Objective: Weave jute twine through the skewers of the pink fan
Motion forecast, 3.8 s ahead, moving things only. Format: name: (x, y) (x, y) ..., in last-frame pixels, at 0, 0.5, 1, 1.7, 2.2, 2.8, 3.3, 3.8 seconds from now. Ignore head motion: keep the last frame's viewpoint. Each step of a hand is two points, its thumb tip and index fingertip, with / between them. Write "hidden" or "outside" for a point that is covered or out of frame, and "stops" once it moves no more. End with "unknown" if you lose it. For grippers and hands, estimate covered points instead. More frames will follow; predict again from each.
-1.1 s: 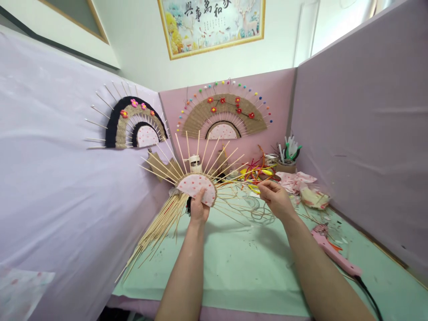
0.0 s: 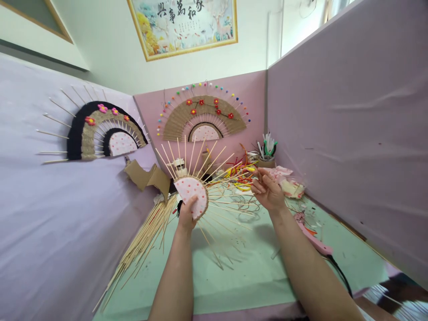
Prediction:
pink semicircular fan with bamboo skewers: (193, 193) (187, 192) (178, 192) (183, 194) (179, 193) (184, 194) (191, 194) (186, 192)
length of jute twine: (248, 197) (247, 198) (243, 213) (238, 208) (237, 213) (243, 201) (249, 201) (248, 200)
left hand: (196, 195)/(195, 191) (191, 194)/(189, 189) (187, 193)/(182, 189) (188, 195)/(188, 189) (183, 194)/(182, 189) (189, 194)/(187, 189) (194, 195)/(192, 190) (192, 194)/(187, 188)
right hand: (262, 176)/(259, 170) (259, 176)/(256, 172) (234, 199)/(231, 199) (216, 228)/(215, 226) (229, 206)/(231, 208) (250, 182)/(251, 182) (258, 178)/(258, 178) (251, 179)/(251, 178)

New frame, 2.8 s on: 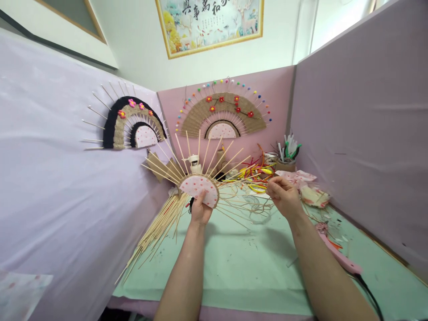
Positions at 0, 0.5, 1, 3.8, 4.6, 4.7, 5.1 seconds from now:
length of jute twine: (259, 202) (267, 202) (265, 201) (259, 218) (263, 213) stops
left hand: (205, 189)/(203, 184) (210, 191)/(207, 185) (207, 189)/(202, 183) (206, 189)/(208, 185) (212, 191)/(209, 185) stops
right hand: (270, 183)/(271, 183) (279, 180)/(279, 179) (271, 180)/(270, 180) unknown

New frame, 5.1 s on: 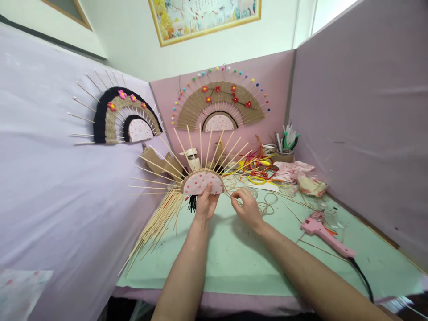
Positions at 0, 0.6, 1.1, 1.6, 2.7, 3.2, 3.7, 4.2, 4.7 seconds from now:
pink semicircular fan with bamboo skewers: (203, 182) (193, 181) (200, 180) (205, 182) (198, 181) (189, 182) (197, 182) (212, 185) (213, 185)
length of jute twine: (261, 202) (253, 203) (259, 198) (263, 198) (250, 204) (249, 195) (244, 198) (248, 203) (249, 204)
left hand: (210, 183)/(207, 178) (199, 181)/(195, 176) (208, 183)/(205, 178) (213, 186)/(211, 180) (203, 182)/(203, 177) (194, 181)/(192, 176) (205, 183)/(201, 176) (224, 190)/(222, 181) (223, 189)/(221, 181)
right hand: (234, 197)/(233, 200) (243, 187)/(245, 189) (265, 176)/(264, 175) (275, 171)/(271, 170) (225, 220)/(223, 219) (248, 202)/(253, 199) (233, 201)/(233, 196) (236, 200)/(236, 181) (237, 196)/(237, 191)

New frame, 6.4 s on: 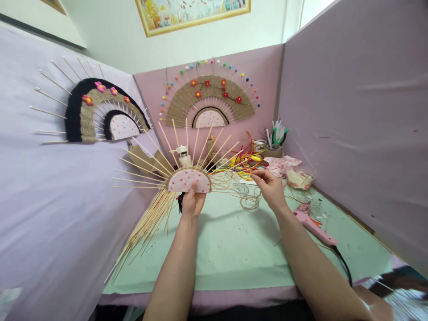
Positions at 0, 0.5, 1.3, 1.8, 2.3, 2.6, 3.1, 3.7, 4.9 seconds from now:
length of jute twine: (249, 196) (251, 197) (247, 202) (248, 203) (248, 202) (245, 195) (249, 201) (252, 199) (249, 205)
left hand: (195, 181)/(191, 175) (198, 182)/(195, 176) (196, 181)/(199, 177) (206, 186)/(200, 175) (205, 183)/(203, 175) (198, 181)/(198, 174) (196, 181)/(193, 174) (200, 182)/(199, 174) (203, 182)/(204, 176)
right hand: (253, 175)/(252, 174) (256, 174)/(255, 175) (218, 218)/(219, 223) (220, 217)/(220, 222) (223, 217)/(222, 222) (231, 209)/(231, 213) (247, 189)/(249, 194) (255, 179)/(255, 183) (215, 235)/(212, 239)

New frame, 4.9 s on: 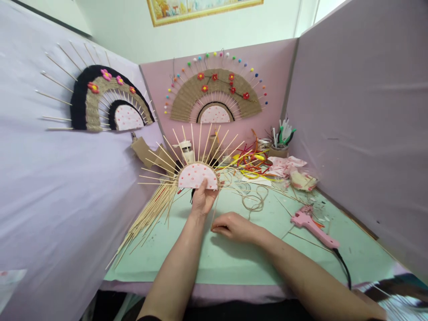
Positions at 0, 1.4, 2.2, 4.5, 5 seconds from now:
pink semicircular fan with bamboo skewers: (198, 176) (206, 177) (193, 175) (234, 193) (231, 190)
length of jute twine: (251, 203) (248, 198) (250, 197) hidden (259, 196)
left hand: (206, 178)/(207, 171) (209, 178)/(216, 178) (198, 176)/(203, 172) (236, 201)/(246, 203) (233, 197)/(244, 200)
right hand: (215, 230)/(212, 234) (245, 186)/(243, 189) (250, 182)/(251, 181) unknown

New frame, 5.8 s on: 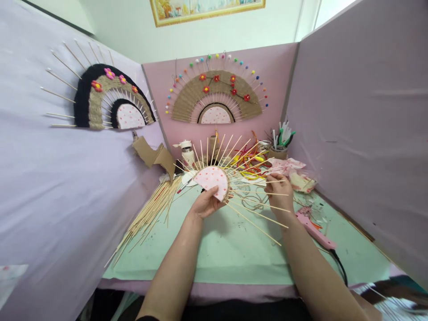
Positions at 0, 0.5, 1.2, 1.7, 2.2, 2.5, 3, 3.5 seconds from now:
pink semicircular fan with bamboo skewers: (213, 181) (204, 177) (210, 180) (233, 192) (231, 191) (222, 186) (204, 177) (211, 181)
left hand: (218, 187)/(225, 185) (211, 181)/(216, 177) (216, 186)/(223, 183) (234, 205)/(245, 201) (232, 203)/(242, 196) (225, 196)/(234, 192) (211, 183)/(216, 178) (216, 188)/(221, 183)
right hand: (267, 175)/(271, 175) (270, 176)/(273, 173) (269, 175)/(275, 174) (265, 175)/(271, 175) (267, 175)/(271, 174) (267, 175)/(272, 174) (270, 174)/(273, 170) (278, 173)/(283, 170)

